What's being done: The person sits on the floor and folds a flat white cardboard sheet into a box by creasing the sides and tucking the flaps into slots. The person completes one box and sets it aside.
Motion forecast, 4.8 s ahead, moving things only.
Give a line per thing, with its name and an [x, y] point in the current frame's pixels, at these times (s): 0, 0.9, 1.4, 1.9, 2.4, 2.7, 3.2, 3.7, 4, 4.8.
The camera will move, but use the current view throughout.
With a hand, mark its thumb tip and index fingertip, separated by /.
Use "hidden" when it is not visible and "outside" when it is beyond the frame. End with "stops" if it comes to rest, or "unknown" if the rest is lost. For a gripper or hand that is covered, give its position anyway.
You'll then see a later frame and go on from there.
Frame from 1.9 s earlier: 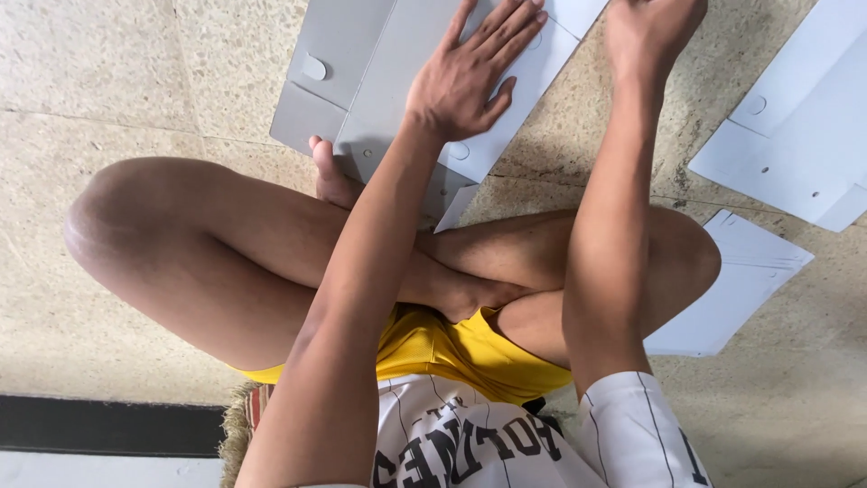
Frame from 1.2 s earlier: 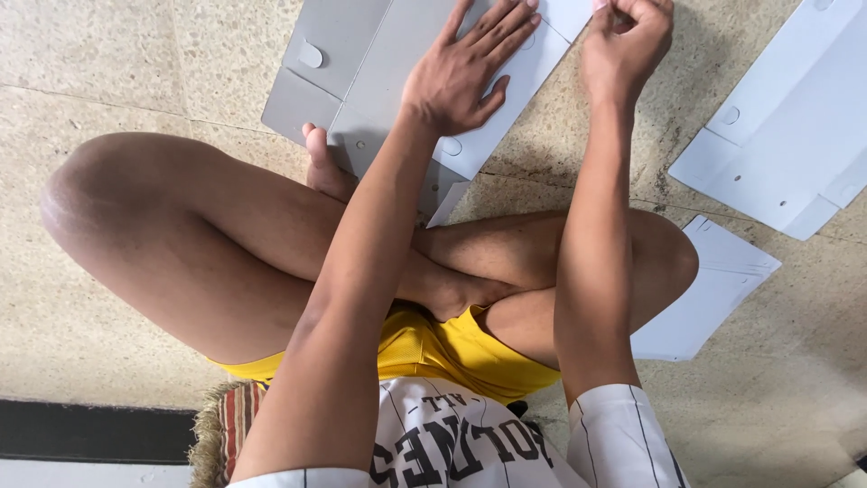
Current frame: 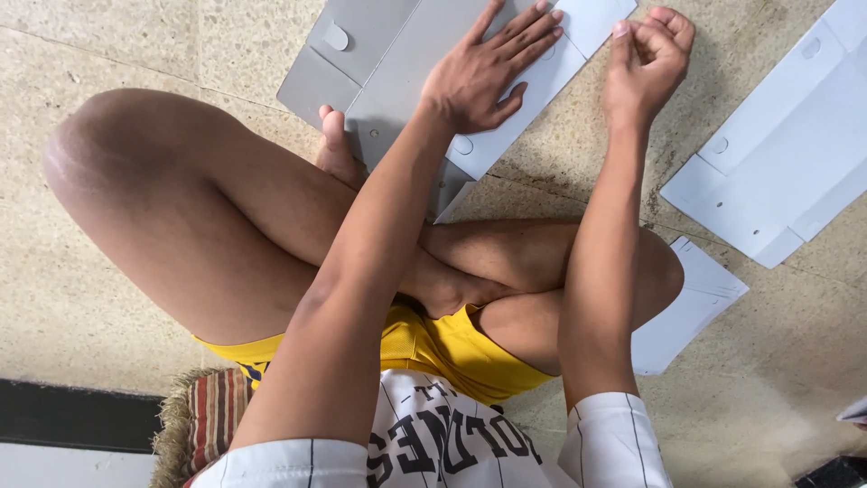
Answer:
white and grey cardboard box blank: [454, 34] [437, 70] [437, 70] [437, 70] [437, 70] [437, 70] [474, 28] [518, 29] [505, 38] [527, 49]
left hand: [527, 90]/[562, 26] [470, 154]/[514, 133] [452, 235]/[467, 205] [432, 269]/[450, 243] [431, 266]/[450, 240] [436, 259]/[456, 233] [359, 49]/[329, 4] [392, 82]/[388, 34] [398, 127]/[413, 137] [391, 87]/[427, 31]
right hand: [618, 21]/[621, 26] [447, 206]/[473, 167] [452, 218]/[455, 196] [441, 244]/[448, 231] [439, 241]/[447, 231] [455, 271]/[454, 268] [443, 209]/[482, 157] [490, 180]/[528, 133] [477, 180]/[517, 139] [478, 189]/[518, 143]

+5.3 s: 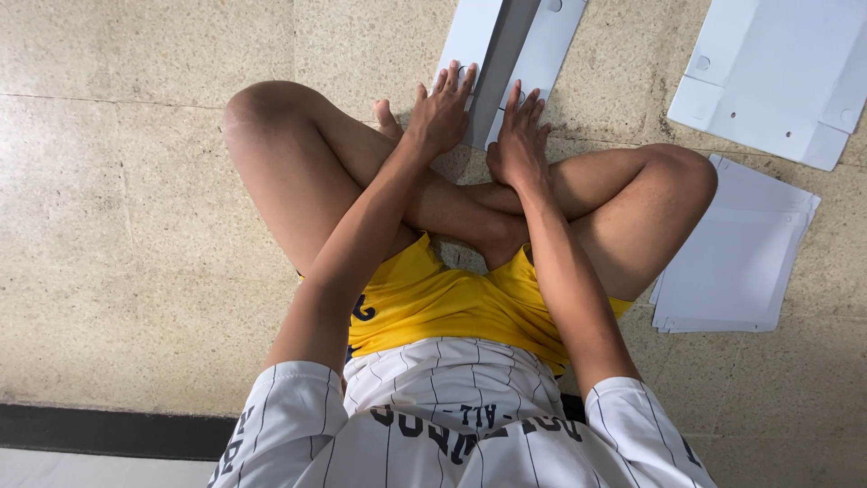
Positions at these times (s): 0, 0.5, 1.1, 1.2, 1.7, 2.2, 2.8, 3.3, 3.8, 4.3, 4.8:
white and grey cardboard box blank: [507, 47] [504, 53] [507, 54] [509, 49] [500, 48] [496, 40] [485, 36] [499, 48] [514, 69] [509, 55] [514, 37]
left hand: [462, 113]/[472, 66] [451, 125]/[474, 82] [463, 125]/[450, 76] [461, 126]/[451, 77] [494, 141]/[476, 113] [486, 133]/[474, 113] [477, 134]/[462, 113] [480, 117]/[466, 109] [480, 107]/[475, 69] [469, 40]/[455, 22] [471, 7]/outside
right hand: [498, 144]/[517, 89] [502, 144]/[513, 92] [496, 79]/[494, 62] [471, 61]/[467, 59] [446, 79]/[447, 77] [441, 87]/[445, 82] [439, 12]/[441, 15] outside [579, 132]/[588, 97] [549, 60]/[544, 52] [552, 12]/outside

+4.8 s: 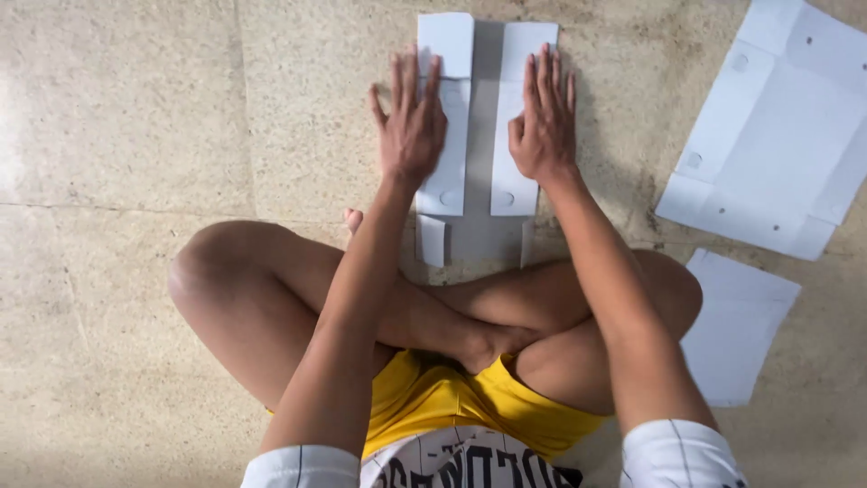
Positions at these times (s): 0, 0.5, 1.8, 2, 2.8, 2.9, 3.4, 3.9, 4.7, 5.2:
white and grey cardboard box blank: [485, 138] [477, 121] [479, 125] [479, 127] [470, 167] [471, 164] [468, 180] [472, 169] [468, 177] [471, 181]
left hand: [437, 99]/[429, 49] [444, 104]/[445, 43] [466, 81]/[445, 17] [465, 80]/[451, 20] [442, 247]/[419, 185] [440, 244]/[430, 190] [426, 243]/[416, 234] [439, 237]/[438, 201] [423, 225]/[420, 214] [420, 220]/[418, 207]
right hand: [528, 106]/[545, 51] [510, 78]/[524, 39] [510, 61]/[528, 4] [509, 63]/[525, 6] [496, 254]/[547, 211] [500, 255]/[547, 211] [483, 274]/[493, 239] [494, 251]/[492, 219] [502, 247]/[504, 216] [497, 245]/[513, 210]

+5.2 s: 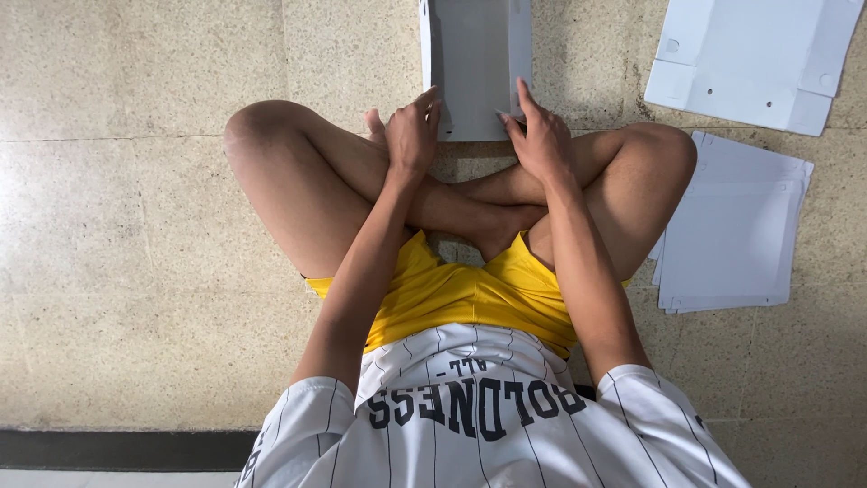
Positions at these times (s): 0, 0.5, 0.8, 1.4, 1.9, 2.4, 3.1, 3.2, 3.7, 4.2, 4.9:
white and grey cardboard box blank: [475, 57] [475, 58] [474, 59] [475, 61] [474, 55] [481, 56] [484, 50] [483, 49] [464, 43] [469, 42] [461, 49]
left hand: [436, 101]/[435, 96] [423, 100]/[423, 103] [425, 100]/[422, 102] [435, 94]/[419, 96] [475, 127]/[477, 107] [470, 138]/[485, 124] [481, 143]/[476, 120] [488, 147]/[477, 121] [424, 117]/[421, 111] [438, 116]/[437, 111] [451, 101]/[432, 91]
right hand: [504, 116]/[514, 80] [520, 115]/[533, 94] [503, 125]/[528, 92] [513, 104]/[528, 88] [518, 102]/[527, 89] [525, 109]/[542, 94] [495, 110]/[511, 108] [497, 110]/[511, 103] [543, 101]/[589, 57] [554, 87]/[599, 52] [532, 84]/[534, 81]

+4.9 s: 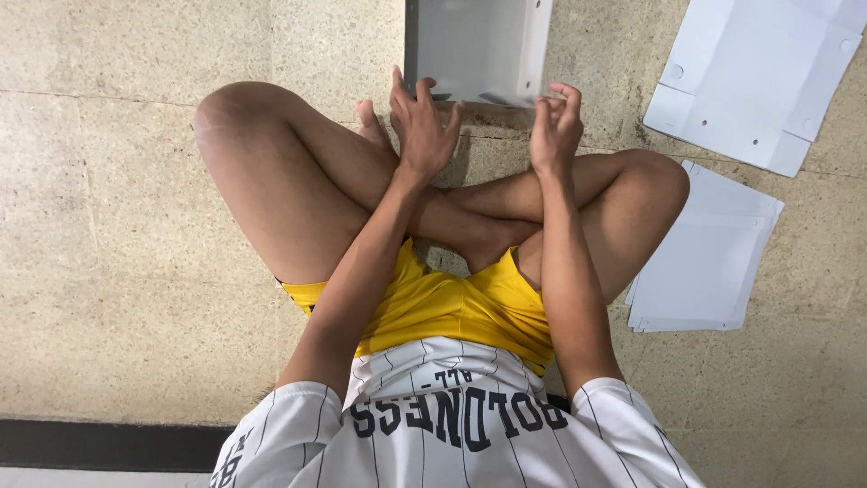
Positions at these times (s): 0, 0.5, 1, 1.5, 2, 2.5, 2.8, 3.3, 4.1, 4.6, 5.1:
white and grey cardboard box blank: [474, 47] [477, 64] [479, 67] [480, 64] [477, 66] [478, 65] [485, 69] [488, 76] [490, 47] [467, 59] [469, 41]
left hand: [457, 102]/[437, 87] [455, 107]/[412, 90] [454, 103]/[407, 94] [458, 106]/[413, 95] [458, 104]/[415, 95] [462, 108]/[419, 98] [465, 113]/[424, 100] [467, 111]/[427, 92] [430, 122]/[441, 130] [494, 151]/[493, 145] [492, 144]/[493, 134]
right hand: [544, 96]/[546, 92] [530, 110]/[541, 94] [534, 124]/[609, 55] [532, 110]/outside [528, 102]/[554, 40] [557, 47]/[583, 11] [563, 37]/outside [517, 127]/[549, 92] [527, 101]/[562, 70] [512, 99]/[534, 87] [500, 128]/[501, 118]

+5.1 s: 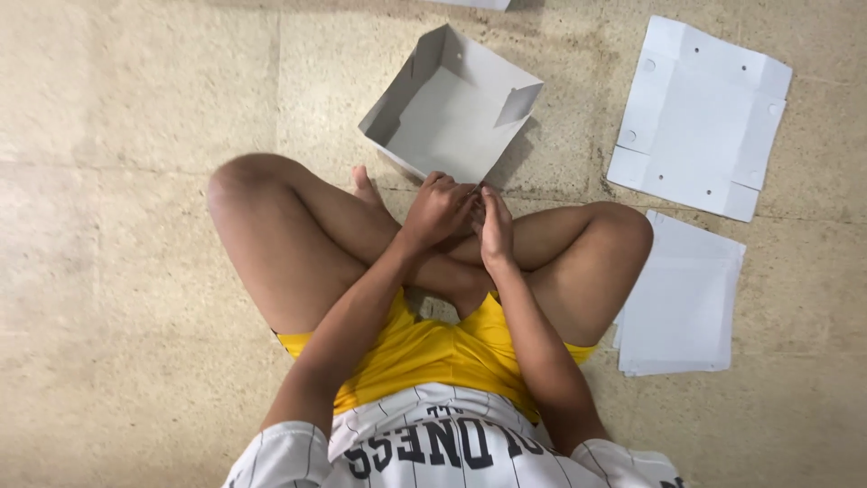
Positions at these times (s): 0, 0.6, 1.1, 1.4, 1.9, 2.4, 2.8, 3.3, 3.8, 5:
white and grey cardboard box blank: [450, 114] [442, 118] [442, 113] [441, 112] [439, 113] [438, 112] [435, 109] [432, 108] [429, 106] [432, 118]
left hand: [474, 198]/[475, 190] [469, 191]/[466, 183] [473, 201]/[473, 189] [465, 197]/[472, 191] [470, 195]/[473, 185] [462, 205]/[469, 187] [461, 193]/[464, 183] [458, 192]/[462, 181] [452, 186]/[462, 181] [450, 194]/[451, 195]
right hand: [481, 184]/[482, 176] [473, 171]/[476, 174] [474, 177]/[471, 181] [472, 176]/[471, 189] [475, 176]/[473, 187] [470, 183]/[462, 195] [472, 185]/[462, 189] [474, 184]/[461, 189] [476, 187]/[464, 195] [460, 203]/[458, 213]

